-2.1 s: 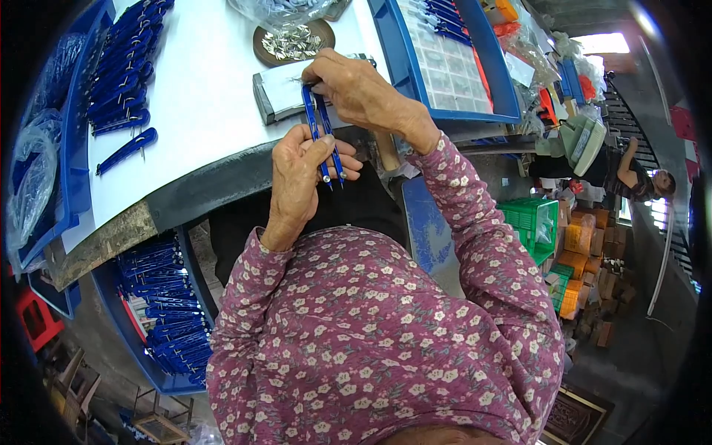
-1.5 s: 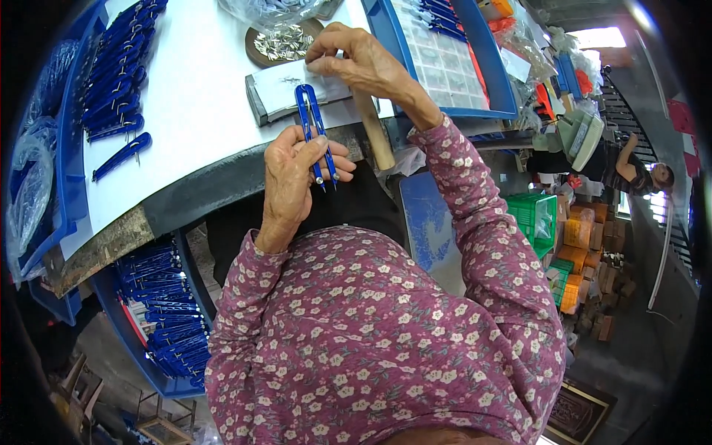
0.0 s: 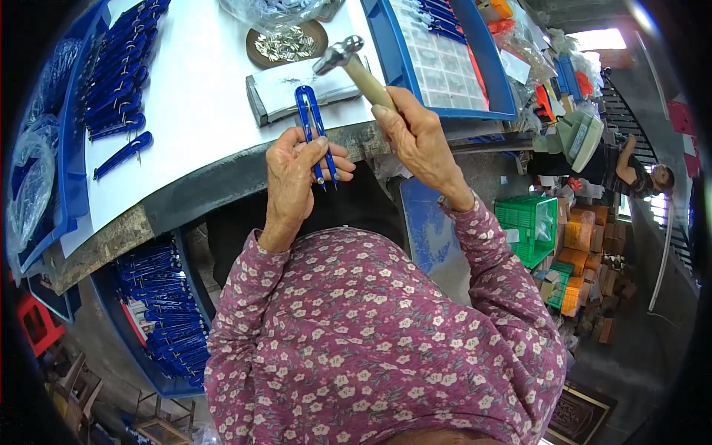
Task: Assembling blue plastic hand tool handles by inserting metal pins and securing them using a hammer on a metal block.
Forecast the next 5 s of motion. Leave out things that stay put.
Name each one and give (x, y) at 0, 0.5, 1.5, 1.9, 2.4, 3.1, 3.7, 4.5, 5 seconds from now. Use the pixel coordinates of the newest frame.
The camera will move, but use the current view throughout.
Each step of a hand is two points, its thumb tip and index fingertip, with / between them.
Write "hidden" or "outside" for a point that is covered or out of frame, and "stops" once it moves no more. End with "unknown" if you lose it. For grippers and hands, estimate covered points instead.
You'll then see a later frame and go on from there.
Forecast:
blue plastic drawing compass: (315, 131) (315, 132) (316, 133) (326, 134) (338, 141) (325, 140) (315, 137) stops
wooden-handled ball-peen hammer: (370, 87) (392, 71) (369, 87) (364, 95) (360, 85) (363, 94) (370, 85) (360, 97) (370, 82)
right hand: (380, 107)/(373, 103) (382, 106)/(380, 84) (381, 95)/(373, 115) (375, 115)/(386, 103) (339, 86)/(340, 102) (355, 85)/(356, 83) (378, 107)/(369, 111) (378, 114)/(379, 97) (382, 100)/(375, 110)

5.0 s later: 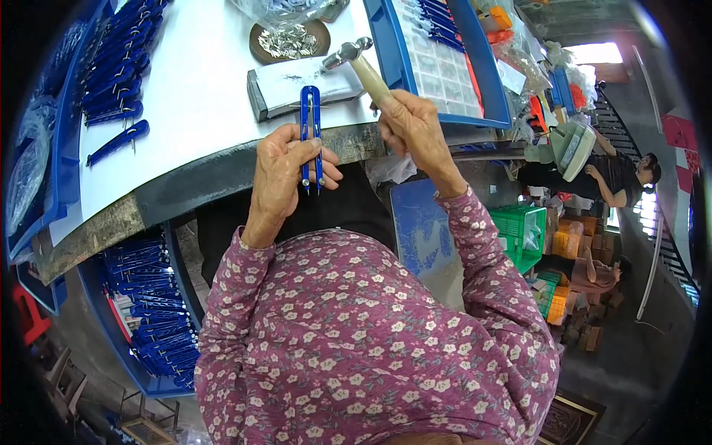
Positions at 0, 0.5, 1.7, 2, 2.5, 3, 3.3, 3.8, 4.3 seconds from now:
blue plastic drawing compass: (310, 135) (330, 136) (309, 137) (313, 136) (315, 137) (322, 149) (320, 154) (315, 156) (311, 146)
wooden-handled ball-peen hammer: (372, 82) (364, 93) (376, 103) stops
light blue plastic compass head: hidden hidden hidden outside (331, 50) (337, 85) (330, 95) (324, 101) (320, 93)
left hand: (316, 137)/(319, 140) (333, 145)/(337, 144) (315, 146)/(318, 125) (321, 149)/(324, 124) (316, 133)/(324, 126) (325, 133)/(327, 118) (324, 132)/(324, 117) (319, 131)/(322, 119) (315, 124)/(317, 110)
right hand: (382, 101)/(373, 111) (373, 88)/(374, 87) outside outside (342, 36)/(334, 40) (344, 70)/(337, 78) (338, 79)/(332, 86) (328, 85)/(324, 90) (326, 77)/(318, 80)

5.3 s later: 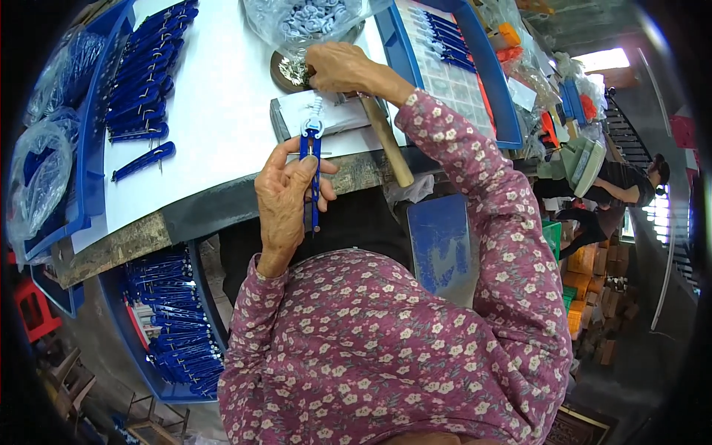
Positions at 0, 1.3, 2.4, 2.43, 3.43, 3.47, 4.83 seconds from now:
blue plastic drawing compass: (310, 174) (317, 165) (326, 170) (326, 171) (336, 175) (336, 175) (327, 172)
light blue plastic compass head: (313, 123) (321, 110) (332, 116) (332, 117) (338, 120) (338, 120) (326, 117)
small metal pin: hidden (328, 57) (344, 93) (345, 94) (341, 124) (341, 124) hidden
left hand: (312, 157)/(310, 141) (319, 147)/(319, 133) (328, 147)/(331, 137) (328, 147)/(331, 137) (343, 149)/(343, 137) (342, 149)/(343, 137) (330, 146)/(331, 140)
right hand: (321, 77)/(322, 73) (336, 56)/(333, 54) (355, 86)/(346, 87) (355, 88)/(346, 90) (346, 129)/(347, 121) (346, 129)/(347, 121) (384, 137)/(392, 109)

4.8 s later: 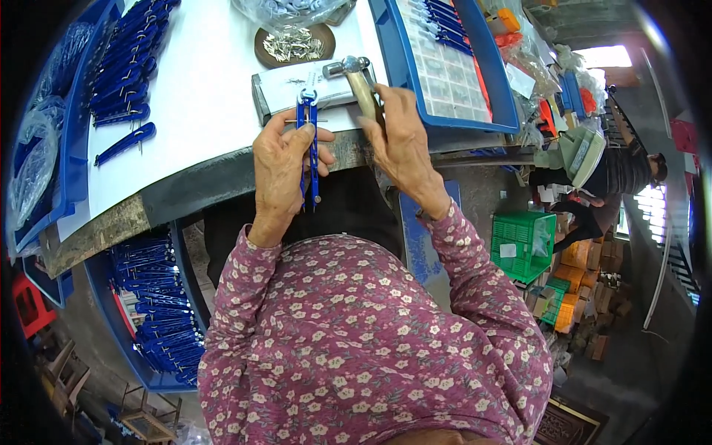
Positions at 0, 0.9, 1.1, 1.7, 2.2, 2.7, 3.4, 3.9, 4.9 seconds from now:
blue plastic drawing compass: (308, 149) (305, 147) (308, 150) (299, 150) (290, 150) (282, 150) (287, 146) (272, 125) (298, 138)
wooden-handled ball-peen hammer: (367, 102) (362, 91) (344, 116) (368, 98) stops
light blue plastic compass head: (308, 92) (304, 90) (306, 95) (300, 93) (288, 92) (280, 91) (286, 83) (264, 60) (300, 79)
small metal pin: hidden hidden hidden hidden hidden hidden (307, 30) (301, 64) (309, 89)
left hand: (311, 122)/(314, 116) (309, 121)/(315, 124) (310, 120)/(318, 124) (300, 126)/(307, 123) (288, 126)/(295, 122) (281, 126)/(289, 121) (285, 118)/(292, 112) (267, 98)/(277, 94) (300, 114)/(304, 108)
right hand: (370, 114)/(379, 85) (372, 125)/(377, 99) (373, 127)/(380, 108) (380, 112)/(369, 126) (324, 40)/(322, 38) (308, 42)/(309, 39) (311, 33)/(310, 36) (309, 68)/(304, 64) (321, 93)/(322, 87)

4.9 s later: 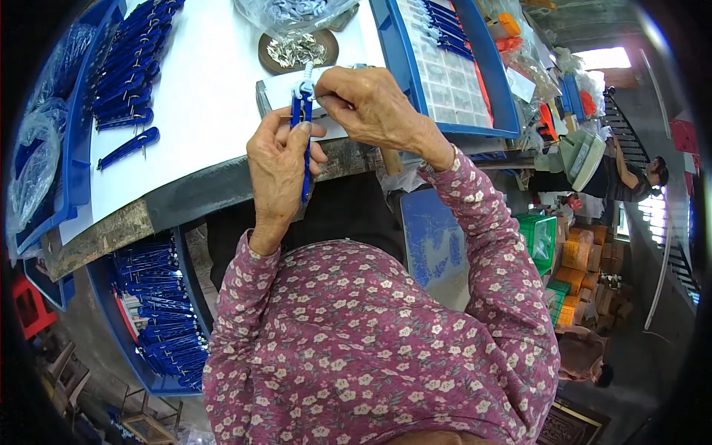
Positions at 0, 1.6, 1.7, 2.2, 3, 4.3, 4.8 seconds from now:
wooden-handled ball-peen hammer: (385, 140) (378, 105) (376, 102) (420, 96) (406, 87) (382, 88) (360, 96)
left hand: (305, 121)/(309, 114) (313, 122)/(322, 132) (310, 123)/(319, 131) (311, 122)/(320, 131) (309, 122)/(319, 132) (310, 117)/(324, 127) (309, 117)/(322, 126)
right hand: (325, 100)/(326, 94) (386, 128)/(375, 131) (387, 133)/(384, 120) (402, 129)/(398, 120) (411, 127)/(410, 115) (389, 122)/(392, 118) (376, 122)/(382, 119)

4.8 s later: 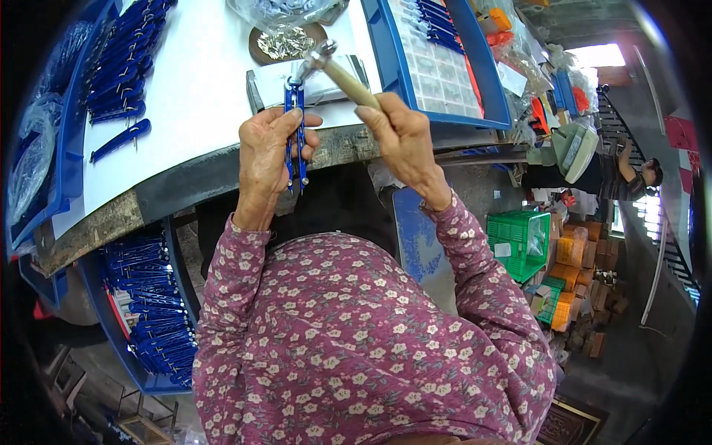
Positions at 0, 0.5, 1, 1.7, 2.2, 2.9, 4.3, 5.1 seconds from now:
blue plastic drawing compass: (296, 133) (294, 132) (309, 115) (367, 42) (445, 2) hidden hidden hidden
wooden-handled ball-peen hammer: (349, 86) (361, 89) (360, 102) stops
light blue plastic compass head: (294, 80) (293, 79) (307, 51) (354, 2) outside hidden hidden hidden
left hand: (298, 105)/(311, 115) (296, 108)/(307, 118) (310, 91)/(322, 92) (352, 50)/(354, 24) (313, 122)/(322, 96) (282, 167)/(284, 151) (127, 152)/(131, 121) (125, 155)/(119, 145)
right hand: (365, 110)/(371, 107) (376, 104)/(362, 115) (371, 118)/(376, 101) (369, 57)/(376, 31) (445, 7)/(446, 0) outside (433, 17)/(426, 7) (397, 69)/(387, 54)

